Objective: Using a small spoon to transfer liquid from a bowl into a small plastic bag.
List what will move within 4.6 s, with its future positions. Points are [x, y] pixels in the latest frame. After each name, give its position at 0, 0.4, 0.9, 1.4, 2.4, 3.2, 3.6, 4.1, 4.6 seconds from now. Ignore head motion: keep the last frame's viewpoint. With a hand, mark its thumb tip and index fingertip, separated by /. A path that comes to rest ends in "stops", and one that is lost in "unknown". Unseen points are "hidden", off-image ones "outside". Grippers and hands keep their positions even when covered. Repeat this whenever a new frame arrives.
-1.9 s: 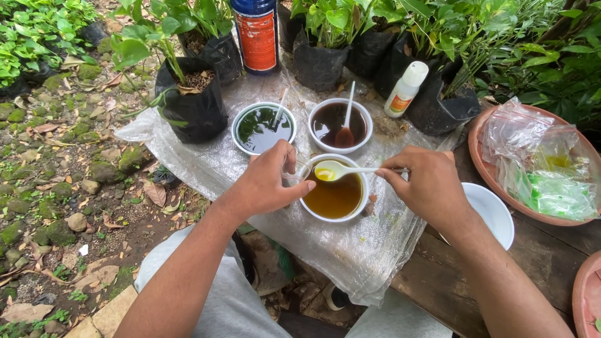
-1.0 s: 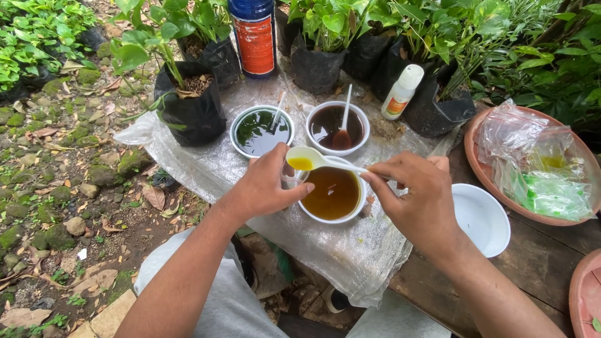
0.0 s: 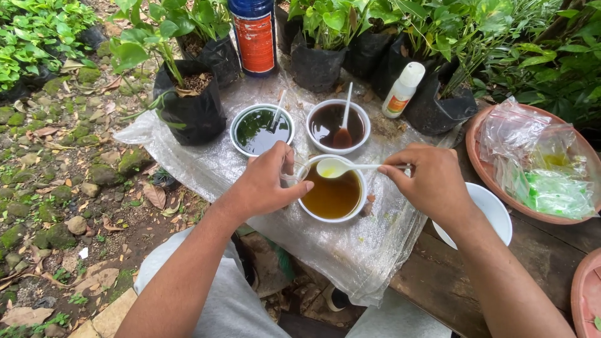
white plastic spoon: [353, 167] [348, 174] [349, 156] [329, 162] [354, 161] [346, 174] [349, 153] [330, 163] [335, 157]
right hand: [386, 167]/[382, 166] [378, 173]/[375, 172] [386, 161]/[383, 161] [364, 167]/[361, 167] [384, 162]/[384, 163] [378, 171]/[373, 170] [385, 157]/[383, 159] [365, 166]/[362, 167] [372, 163]/[372, 164]

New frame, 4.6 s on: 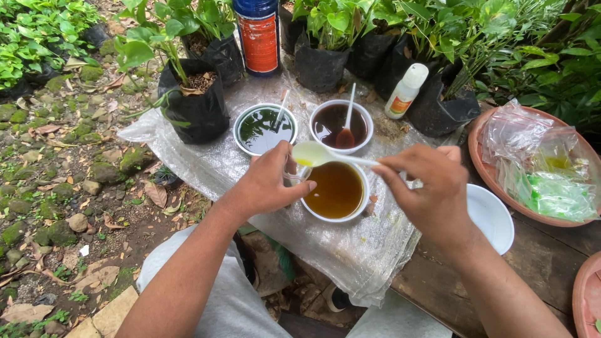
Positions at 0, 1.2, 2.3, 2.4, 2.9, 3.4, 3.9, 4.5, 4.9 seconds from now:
white plastic spoon: [338, 157] [352, 155] [362, 151] [361, 155] [348, 174] [351, 154] [332, 161] [337, 156] [356, 183]
small clear plastic cup: [297, 175] [295, 175] [297, 174] [295, 171] [289, 169] [294, 173] [295, 174] [282, 170] [277, 164]
left hand: [314, 187]/[296, 167] [311, 187]/[294, 168] [312, 186]/[294, 169] [311, 185]/[295, 167] [307, 178]/[290, 165] [312, 184]/[293, 168] [314, 187]/[297, 165] [298, 178]/[282, 166] [299, 170]/[279, 160]
right hand: [375, 164]/[375, 164] [388, 158]/[386, 159] [392, 154]/[392, 156] [393, 157]/[391, 159] [378, 171]/[376, 172] [388, 157]/[385, 158] [369, 165]/[367, 164] [373, 168]/[372, 164] [394, 187]/[390, 180]

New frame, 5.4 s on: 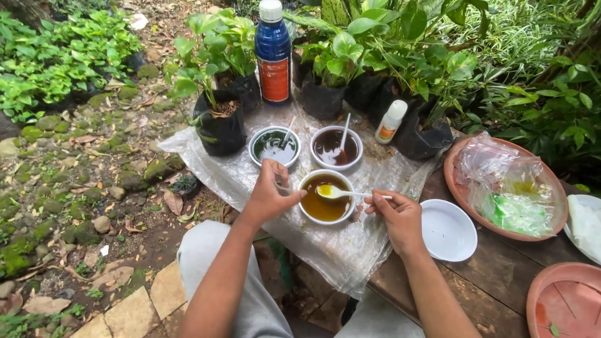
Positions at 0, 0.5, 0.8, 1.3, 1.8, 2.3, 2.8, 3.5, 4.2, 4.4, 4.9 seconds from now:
white plastic spoon: [349, 193] [349, 195] [350, 192] [349, 192] [349, 191] [351, 193] [353, 183] [318, 188] [350, 191] [348, 187] [348, 186]
small clear plastic cup: [285, 185] [294, 182] [292, 183] [297, 186] stops
left hand: [304, 193]/[279, 177] [309, 188]/[291, 176] [310, 189]/[291, 178] [314, 193]/[294, 178] [310, 189]/[293, 178] [311, 194]/[294, 183] [318, 200]/[299, 184] [318, 197]/[298, 182] [310, 189]/[291, 181] stops
right hand: [374, 195]/[372, 190] [375, 195]/[373, 190] [377, 195]/[374, 190] [376, 195]/[374, 191] [376, 196]/[374, 190] [377, 196]/[375, 191] [387, 189]/[384, 183] [346, 205]/[340, 199] [380, 181]/[373, 182] stops

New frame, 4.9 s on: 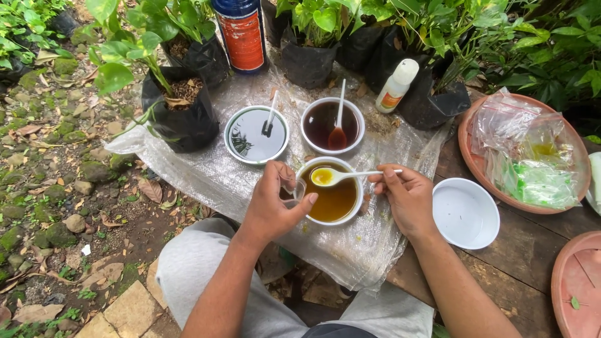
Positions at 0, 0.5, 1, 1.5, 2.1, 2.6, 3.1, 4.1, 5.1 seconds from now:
white plastic spoon: [350, 175] [351, 174] [352, 175] [356, 172] [325, 191] [351, 177] [345, 177] [347, 176] [354, 167]
right hand: [386, 167]/[378, 165] [386, 168]/[378, 167] [388, 168]/[379, 168] [405, 169]/[393, 167] [367, 204]/[357, 199] [394, 161]/[383, 162] [379, 162]/[370, 164] [384, 163]/[374, 164] [403, 159]/[390, 160]

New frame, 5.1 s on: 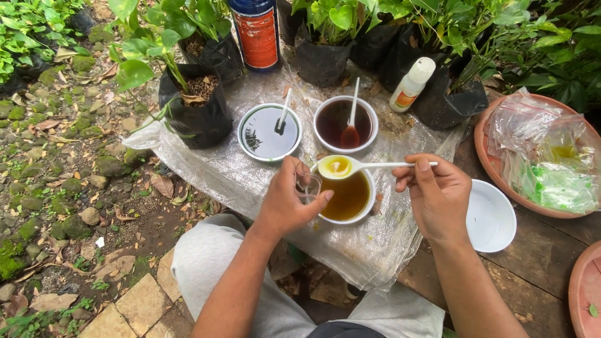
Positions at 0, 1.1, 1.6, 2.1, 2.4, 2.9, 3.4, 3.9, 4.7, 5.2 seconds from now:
white plastic spoon: [368, 165] [361, 177] [357, 173] [360, 168] [366, 170] [341, 185] [368, 168] [358, 176] [360, 170] [365, 174]
right hand: [419, 158]/[405, 159] [401, 161]/[391, 166] [397, 163]/[386, 163] [402, 163]/[391, 163] [415, 171]/[402, 168] [388, 201]/[375, 197] [417, 169]/[403, 166] [397, 164]/[385, 166] [403, 164]/[391, 163] [416, 173]/[402, 171]

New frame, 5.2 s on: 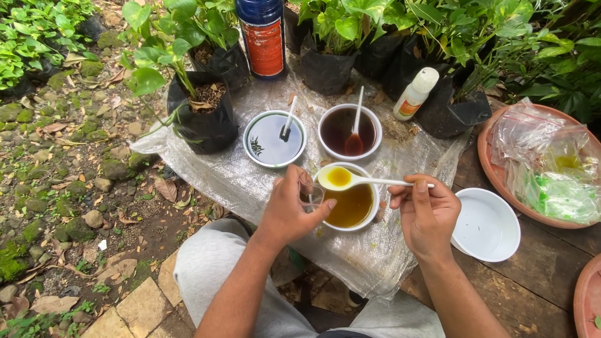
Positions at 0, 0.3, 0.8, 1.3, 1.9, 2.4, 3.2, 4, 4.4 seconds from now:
white plastic spoon: [368, 180] [352, 185] [352, 184] [363, 186] [361, 178] [362, 178] [365, 182] [370, 178] [344, 196]
right hand: [419, 180]/[405, 178] [403, 192]/[388, 189] [407, 189]/[391, 183] [406, 172]/[393, 175] [401, 172]/[389, 171] [405, 172]/[392, 172] [407, 171]/[394, 173] [423, 180]/[407, 178] [386, 218]/[376, 207]

